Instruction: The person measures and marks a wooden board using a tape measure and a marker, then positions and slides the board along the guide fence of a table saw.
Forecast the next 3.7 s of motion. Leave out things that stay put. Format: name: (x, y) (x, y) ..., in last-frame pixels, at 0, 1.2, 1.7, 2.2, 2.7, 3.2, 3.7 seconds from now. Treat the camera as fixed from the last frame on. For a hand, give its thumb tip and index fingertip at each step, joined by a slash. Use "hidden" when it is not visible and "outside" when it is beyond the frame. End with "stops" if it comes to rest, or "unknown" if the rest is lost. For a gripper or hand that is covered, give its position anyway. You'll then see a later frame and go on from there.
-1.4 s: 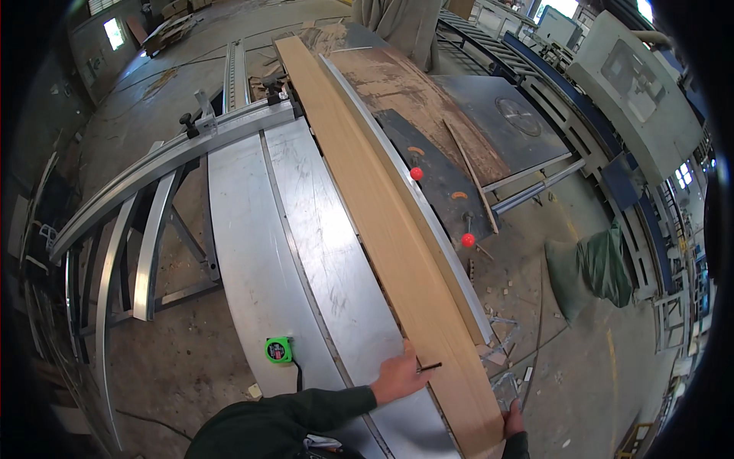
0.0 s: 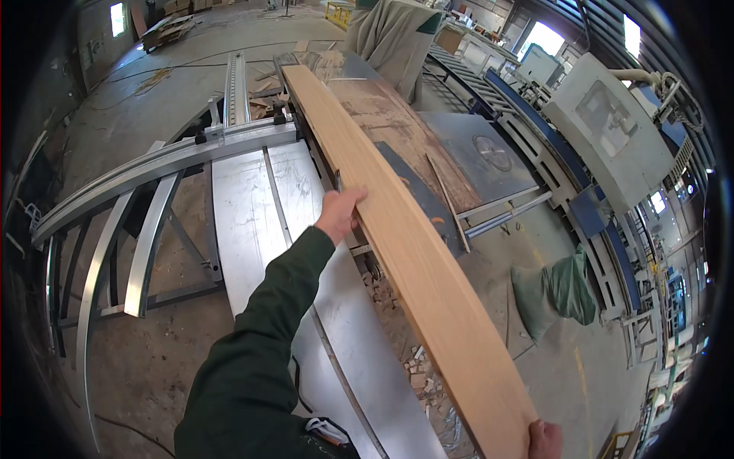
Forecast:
long wooden board: (407, 247) (319, 348) (312, 339) (306, 292) stops
black marker pen: (339, 181) (273, 305) (283, 305) (398, 182) (406, 184) stops
locking lever with red ball knob: (447, 249) (447, 249) (447, 249) (446, 244) (450, 242) (465, 244) (465, 244)
aluminium guide fence with dark base plate: (411, 189) (411, 189) (411, 189) (413, 205) (409, 214) stops
left hand: (364, 188)/(364, 190) (295, 310)/(292, 323) (296, 313)/(273, 326) (396, 184)/(393, 180) (403, 184)/(404, 183) stops
right hand: (535, 420)/(530, 434) outside outside (448, 250)/(458, 258) (446, 247)/(451, 248) (506, 230)/(502, 235) (500, 227)/(484, 231)

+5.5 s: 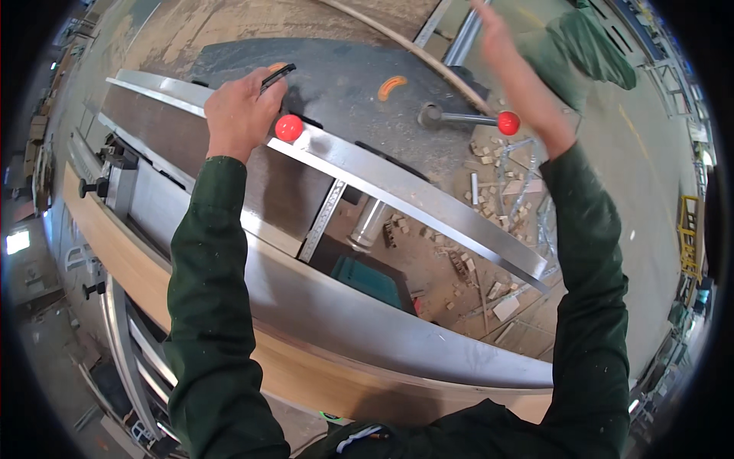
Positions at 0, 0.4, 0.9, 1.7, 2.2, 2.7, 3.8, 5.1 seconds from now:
long wooden board: (300, 367) (300, 367) (300, 367) (399, 372) (494, 397) (539, 347) (498, 276) (399, 212)
black marker pen: (278, 76) (285, 71) (162, 220) (321, 399) (519, 436) (545, 393) (455, 288) (295, 201)
locking lever with red ball knob: (487, 120) (442, 165) (441, 191) stops
aluminium guide fence with dark base plate: (329, 149) (332, 146) (313, 133) stops
left hand: (279, 81)/(278, 75) (286, 81)/(284, 70) (169, 222)/(161, 193) (341, 386)/(354, 386) (541, 428)/(539, 434) (562, 391)/(562, 391) (460, 296)/(438, 304) (309, 221)/(302, 221)
right hand: (478, 49)/(473, 9) (483, 126)/(458, 56) (534, 377)/(543, 356) (572, 379)/(567, 377) (631, 381)/(633, 377) (634, 369)/(634, 368) (615, 324)/(615, 323) (596, 293)/(592, 290)

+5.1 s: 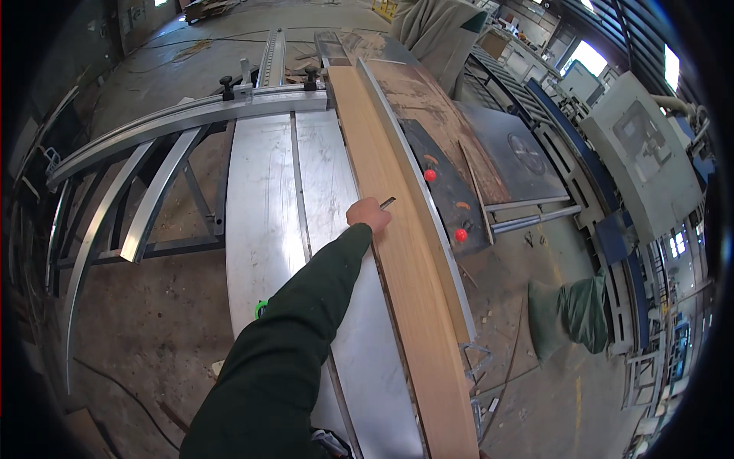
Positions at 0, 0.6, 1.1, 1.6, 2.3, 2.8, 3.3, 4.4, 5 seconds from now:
long wooden board: (411, 264) (412, 254) (400, 198) (381, 197) (384, 188) (393, 185) (376, 162) (375, 165) (366, 135)
black marker pen: (387, 203) (416, 295) (392, 203) (364, 171) (364, 151) (409, 251) (385, 191) (405, 244) (381, 163)
left hand: (383, 215)/(374, 215) (411, 304)/(383, 276) (382, 212)/(360, 202) (363, 183)/(351, 179) (365, 160)/(353, 159) (406, 257)/(378, 231) (381, 201)/(353, 186) (397, 255)/(371, 227) (374, 176)/(359, 166)
right hand: (480, 453)/(474, 453) (482, 417)/(475, 421) (473, 354)/(458, 357) (462, 396)/(462, 404) (480, 430)/(477, 433) (491, 379)/(480, 386) (489, 339)/(473, 339) (430, 406)/(429, 403) (419, 323)/(424, 326)

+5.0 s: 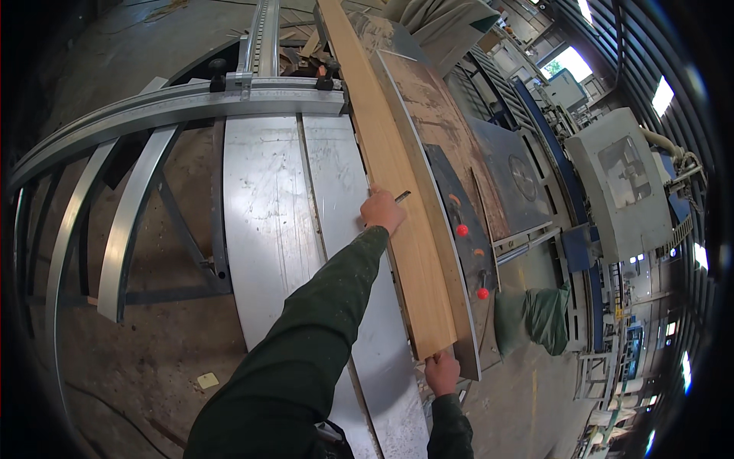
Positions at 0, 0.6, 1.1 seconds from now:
black marker pen: (401, 196) (218, 174) (224, 171)
left hand: (394, 210)/(375, 194) (227, 174)/(213, 171) (226, 172)/(213, 182)
right hand: (429, 357)/(433, 359) (439, 336)/(434, 314) (435, 309)/(427, 285)

